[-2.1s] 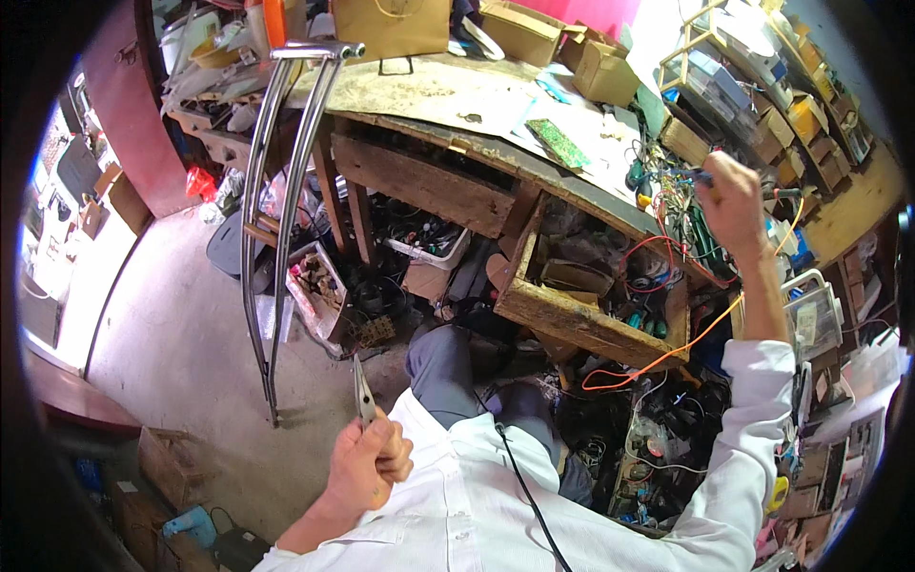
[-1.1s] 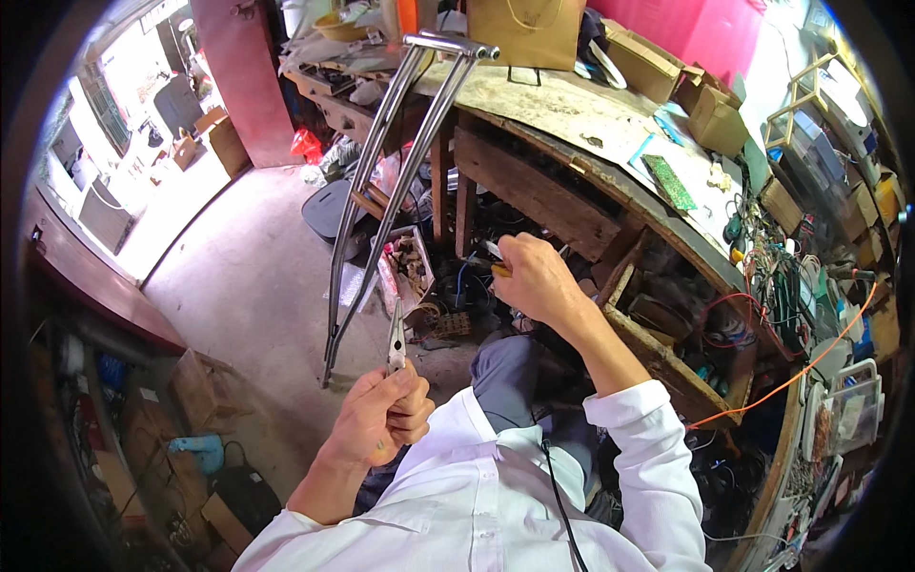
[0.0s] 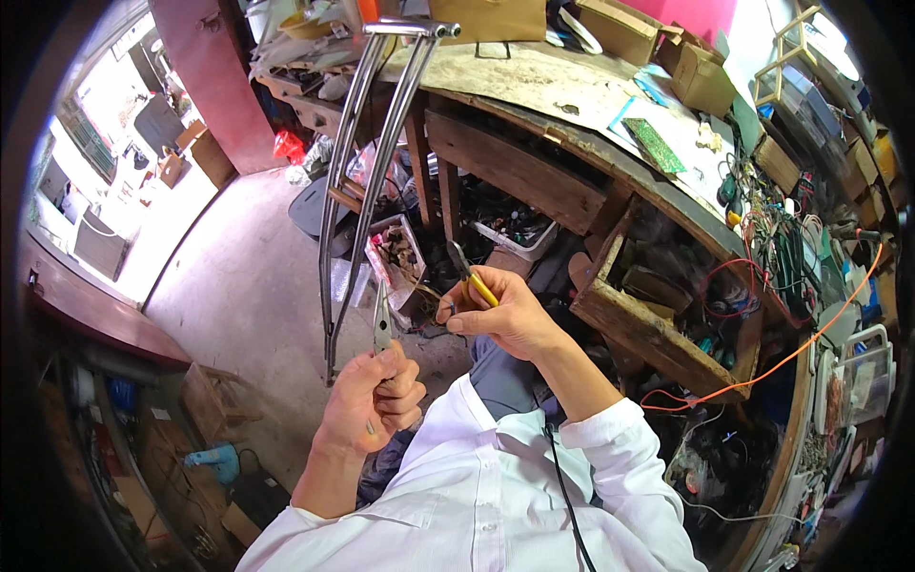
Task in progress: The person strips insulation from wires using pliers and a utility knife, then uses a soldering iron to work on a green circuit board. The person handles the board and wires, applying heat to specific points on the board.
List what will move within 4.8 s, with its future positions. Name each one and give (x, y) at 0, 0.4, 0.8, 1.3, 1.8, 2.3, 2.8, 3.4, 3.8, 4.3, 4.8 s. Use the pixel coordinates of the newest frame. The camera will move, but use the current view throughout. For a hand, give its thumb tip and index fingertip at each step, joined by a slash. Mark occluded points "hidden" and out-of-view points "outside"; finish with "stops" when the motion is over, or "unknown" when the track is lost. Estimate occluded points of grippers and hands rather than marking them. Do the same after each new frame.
silver needle-nose pliers: (383, 326) (387, 324) (389, 322) (395, 327) (416, 300) (402, 309) (406, 311) (395, 308) (391, 305) (383, 297) (444, 347)
yellow-handled wire cutters: (475, 279) (485, 272) (501, 266) (524, 253) (493, 289) (480, 305) (473, 303) (468, 294) (473, 293) (481, 285) (504, 278)
thin dark wire with copper core: (422, 289) (437, 281) (444, 285) (458, 256) (453, 308) (452, 322) (446, 331) (439, 333) (440, 323) (437, 299) (457, 285)
left hand: (387, 347)/(382, 379) (393, 345)/(386, 375) (403, 334)/(418, 345) (414, 340)/(417, 336) (451, 314)/(453, 305) (437, 320)/(439, 320) (435, 324)/(439, 326) (428, 319)/(429, 324) (421, 314)/(428, 321) (409, 302)/(424, 301) (454, 367)/(469, 352)
right hand: (451, 320)/(459, 302) (451, 306)/(467, 292) (468, 295)/(484, 286) (483, 278)/(507, 274) (459, 311)/(480, 312) (462, 328)/(480, 324) (455, 340)/(470, 323) (446, 343)/(464, 324) (447, 328)/(473, 320) (453, 321)/(471, 311) (472, 307)/(490, 303)

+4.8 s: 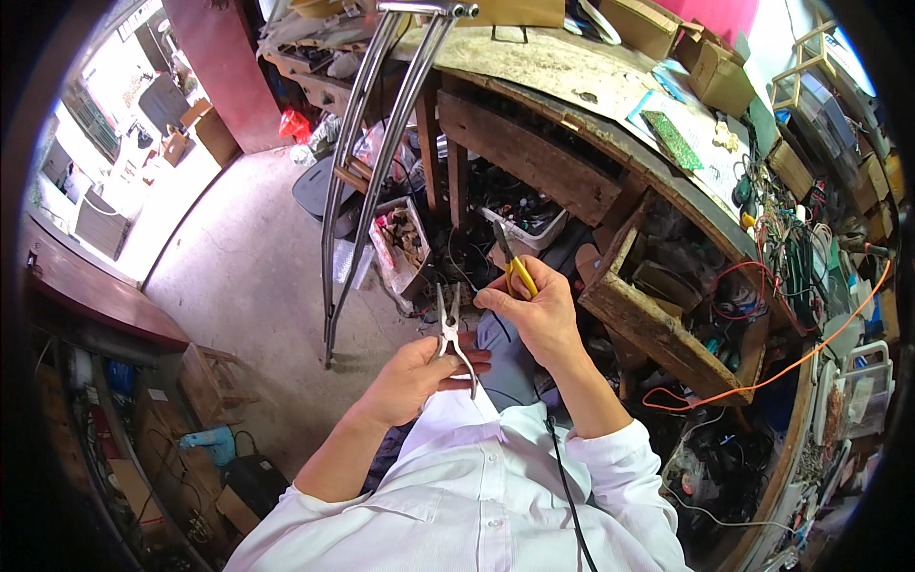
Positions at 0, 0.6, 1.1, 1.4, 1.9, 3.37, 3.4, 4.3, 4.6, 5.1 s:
silver needle-nose pliers: (449, 335) (453, 328) (458, 333) (460, 332) (464, 336) (446, 329) (445, 328) (456, 330) (443, 329) (432, 328)
yellow-handled wire cutters: (515, 266) (500, 280) (501, 284) (508, 278) (495, 284) (497, 300) (494, 305) (481, 301) (470, 292) (461, 279)
thin dark wire with copper core: (466, 272) (473, 292) (475, 293) (474, 292) (478, 295) (447, 278) (446, 278) (451, 281) (440, 279) (430, 276)
left hand: (459, 356)/(475, 341) (457, 351)/(453, 350) (463, 352)/(467, 365) (462, 354)/(476, 366) (472, 354)/(484, 365) (458, 348)/(467, 366) (457, 348)/(467, 366) (466, 351)/(475, 369) (457, 347)/(465, 363) (444, 346)/(454, 363)
right hand: (481, 295)/(499, 291) (479, 314)/(498, 307) (484, 312)/(503, 305) (482, 307)/(505, 302) (484, 309)/(503, 311) (492, 323)/(500, 320) (491, 329)/(500, 325) (485, 311)/(500, 314) (472, 300)/(492, 303) (469, 287)/(480, 288)

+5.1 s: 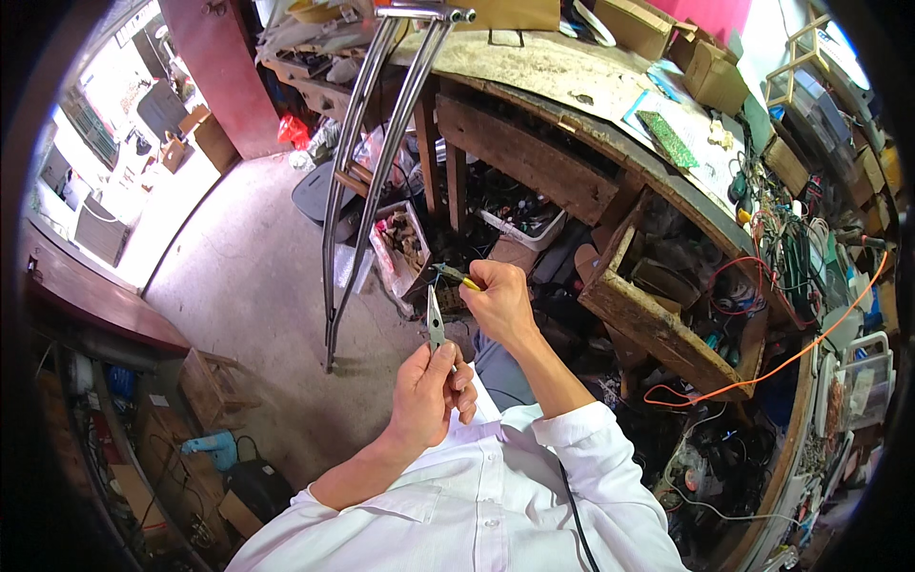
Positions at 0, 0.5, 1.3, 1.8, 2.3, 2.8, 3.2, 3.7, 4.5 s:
silver needle-nose pliers: (435, 327) (432, 349) (405, 334) (426, 317) (473, 315) (611, 247) (646, 228) (639, 228) (646, 237)
yellow-handled wire cutters: (463, 279) (514, 223) (486, 248) (492, 266) (553, 257) (752, 167) (756, 163) (769, 208) (769, 208)
thin dark wire with copper core: (432, 276) (434, 296) (426, 270) (449, 264) (510, 252) (719, 180) (718, 159) (707, 172) (665, 249)
left hand: (447, 345)/(457, 362) (444, 370)/(452, 389) (391, 348)/(401, 372) (410, 332)/(417, 352) (463, 328)/(500, 325) (617, 266)/(625, 255) (649, 240)/(649, 238) (646, 248)/(647, 235) (669, 266)/(664, 230)
right hand: (471, 287)/(482, 288) (514, 239)/(520, 244) (485, 272)/(499, 269) (469, 293)/(463, 280) (516, 276)/(526, 270) (729, 182)/(731, 180) (727, 158)/(733, 165) (720, 167)/(728, 171) (682, 258)/(684, 250)

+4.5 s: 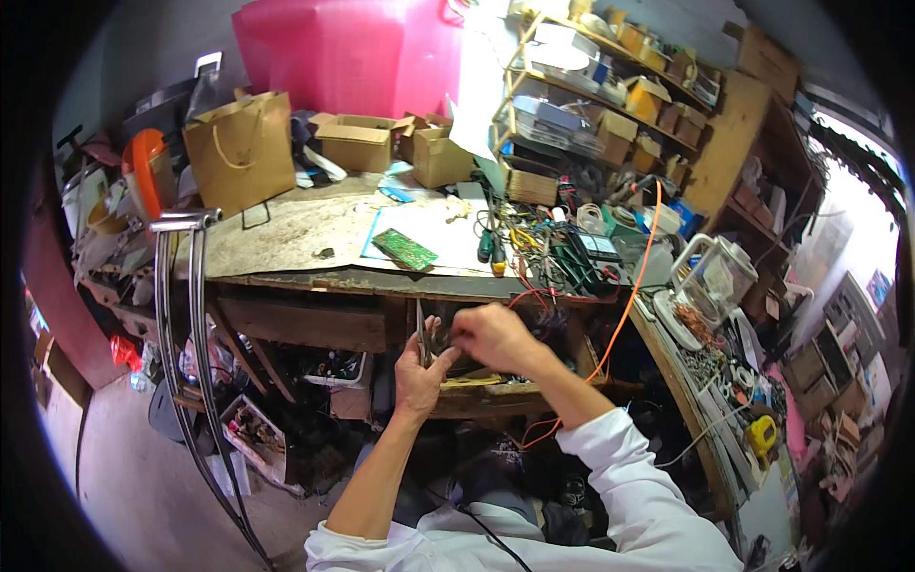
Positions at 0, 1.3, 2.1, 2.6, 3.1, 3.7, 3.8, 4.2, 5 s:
silver needle-nose pliers: (423, 340) (448, 424) (443, 404) (459, 437) (453, 425) (383, 436) (375, 440) (381, 439) (417, 334)
thin dark wire with copper core: (445, 339) (467, 411) (464, 424) (479, 421) (528, 422) (696, 313) (698, 315) hidden hidden
left hand: (454, 351)/(437, 324) (454, 420)/(455, 416) (462, 426)/(457, 433) (471, 446)/(470, 441) (469, 432)/(482, 422) (400, 438)/(412, 443) (391, 441)/(403, 446) (398, 444)/(407, 445) (437, 342)/(442, 340)
right hand: (463, 337)/(461, 329) (464, 418)/(471, 411) (479, 434)/(482, 425) (480, 433)/(493, 431) (540, 421)/(544, 423) (701, 301)/(708, 305) (705, 304)/(710, 306) (696, 305)/(696, 305) (524, 355)/(525, 350)

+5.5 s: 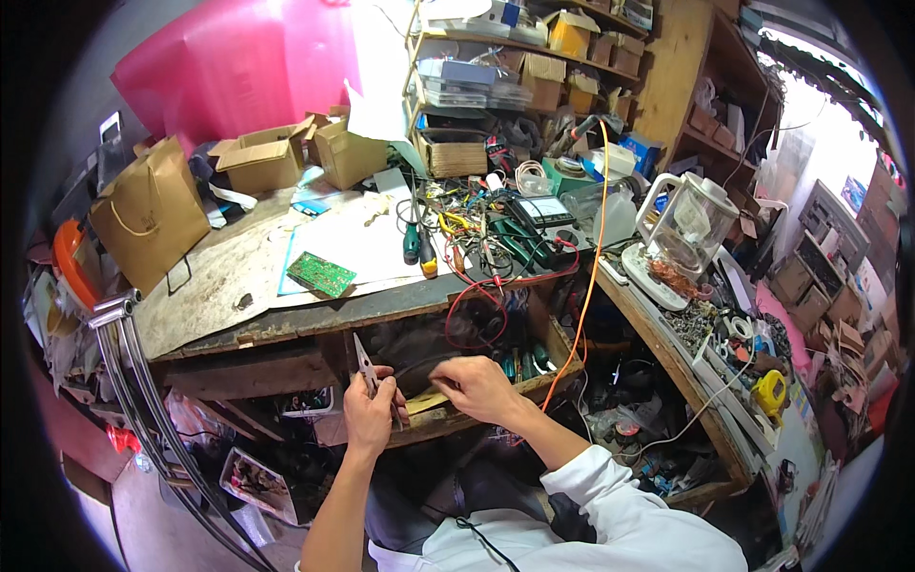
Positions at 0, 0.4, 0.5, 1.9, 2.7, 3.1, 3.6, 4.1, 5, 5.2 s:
silver needle-nose pliers: (367, 372) (363, 372) (365, 372) (370, 371) (411, 453) (387, 476) (338, 533) (349, 544) (348, 529) (347, 532)
yellow-handled wire cutters: (453, 223) (453, 223) (453, 223) (453, 223) (453, 223) (453, 223) (448, 215) (487, 183) (372, 502) (366, 516)
short green wire: hidden hidden hidden (427, 228) (415, 449) (390, 465) (323, 507) (331, 517) (328, 502) (326, 505)
green-handled screwdriver: (412, 243) (410, 231) (408, 232) (387, 244) stops
left hand: (389, 378)/(390, 372) (387, 378)/(387, 374) (388, 378)/(389, 375) (388, 374)/(394, 367) (425, 465)/(427, 457) (401, 489)/(403, 492) (357, 540)/(361, 546) (363, 550)/(370, 555) (361, 533)/(376, 539) (361, 535)/(376, 541)
right hand: (437, 377)/(437, 371) (395, 262)/(401, 245) (392, 261)/(396, 250) (437, 234)/(442, 230) (423, 436)/(423, 431) (405, 465)/(407, 455) (444, 221)/(456, 220) (475, 188)/(480, 196) (384, 512)/(384, 503) (381, 519)/(382, 512)

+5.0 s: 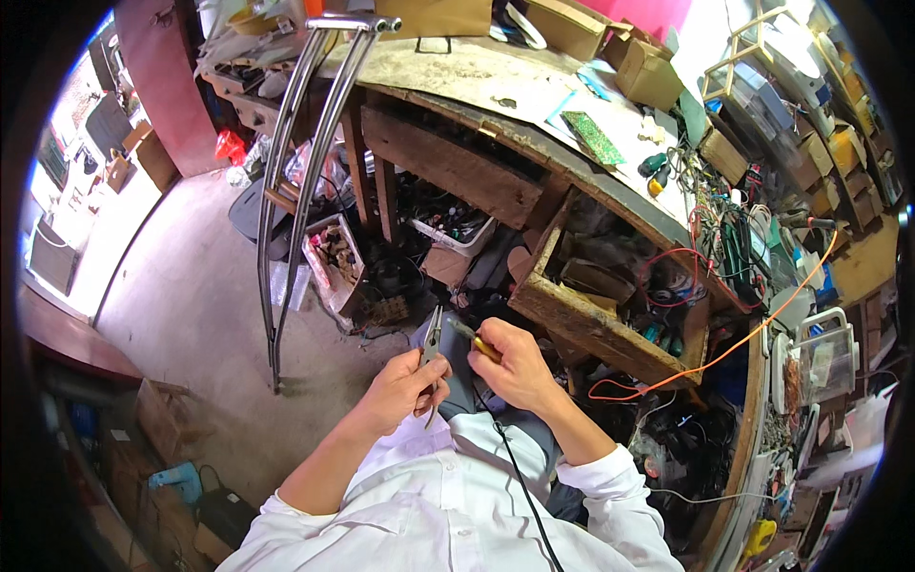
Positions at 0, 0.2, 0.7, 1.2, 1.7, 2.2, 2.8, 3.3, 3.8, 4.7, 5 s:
silver needle-nose pliers: (430, 347) (426, 350) (426, 361) (418, 355) (408, 361) (406, 359) (374, 364) (375, 368) (366, 357) (366, 345) (374, 343)
yellow-handled wire cutters: (478, 342) (461, 351) (441, 345) (441, 343) (429, 345) (428, 344) (390, 344) (393, 329) (422, 328) (425, 332) (446, 318)
short green wire: (439, 310) (434, 312) (435, 324) (430, 319) (416, 326) (415, 321) (381, 325) (385, 346) (408, 344) (404, 356) (421, 329)
left hand: (441, 360)/(445, 376) (438, 362)/(441, 377) (438, 375)/(435, 398) (425, 370)/(428, 393) (417, 371)/(427, 390) (411, 373)/(414, 402) (368, 371)/(378, 400) (369, 377)/(380, 404) (389, 372)/(394, 373) (389, 354)/(390, 361) (395, 355)/(405, 347)
right hand: (478, 358)/(487, 352) (472, 362)/(482, 357) (458, 358)/(473, 360) (439, 372)/(448, 365) (445, 353)/(456, 352) (424, 367)/(446, 363) (390, 364)/(392, 358) (390, 352)/(398, 345) (420, 341)/(437, 339) (408, 342)/(425, 350) (425, 323)/(441, 336)

